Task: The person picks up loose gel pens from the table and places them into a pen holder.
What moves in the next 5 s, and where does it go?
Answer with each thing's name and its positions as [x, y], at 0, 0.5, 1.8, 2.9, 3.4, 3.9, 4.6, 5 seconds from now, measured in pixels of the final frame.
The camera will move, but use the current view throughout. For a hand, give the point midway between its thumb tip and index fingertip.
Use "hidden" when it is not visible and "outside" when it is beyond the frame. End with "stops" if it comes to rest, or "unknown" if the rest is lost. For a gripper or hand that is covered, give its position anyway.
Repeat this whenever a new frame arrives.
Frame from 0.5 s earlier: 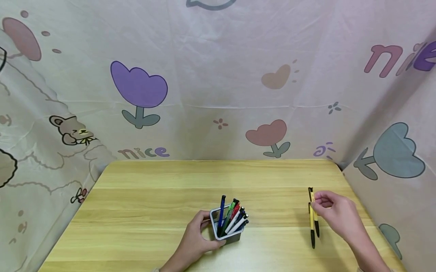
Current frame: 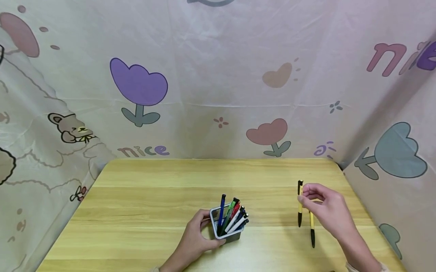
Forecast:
yellow gel pen with black grip: [300, 204] [285, 199] [251, 196] [231, 219] stops
right hand: [297, 196] [283, 193] [252, 194] [239, 200] [252, 200] [274, 199] [302, 208] [309, 210]

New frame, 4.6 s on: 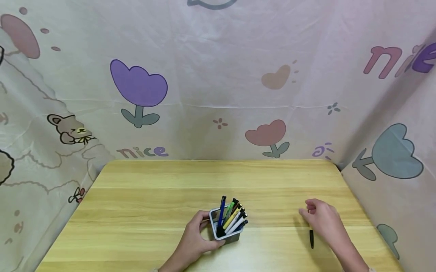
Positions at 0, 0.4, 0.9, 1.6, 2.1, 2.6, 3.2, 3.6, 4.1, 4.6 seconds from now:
yellow gel pen with black grip: [311, 233] [311, 233] [312, 225] [316, 224] [308, 215] [294, 204] [277, 198] [263, 195] [243, 203] [236, 212]
right hand: [301, 208] [308, 211] [310, 219] [309, 215] [303, 206] [290, 196] [275, 192] [263, 193] [243, 202] [236, 208]

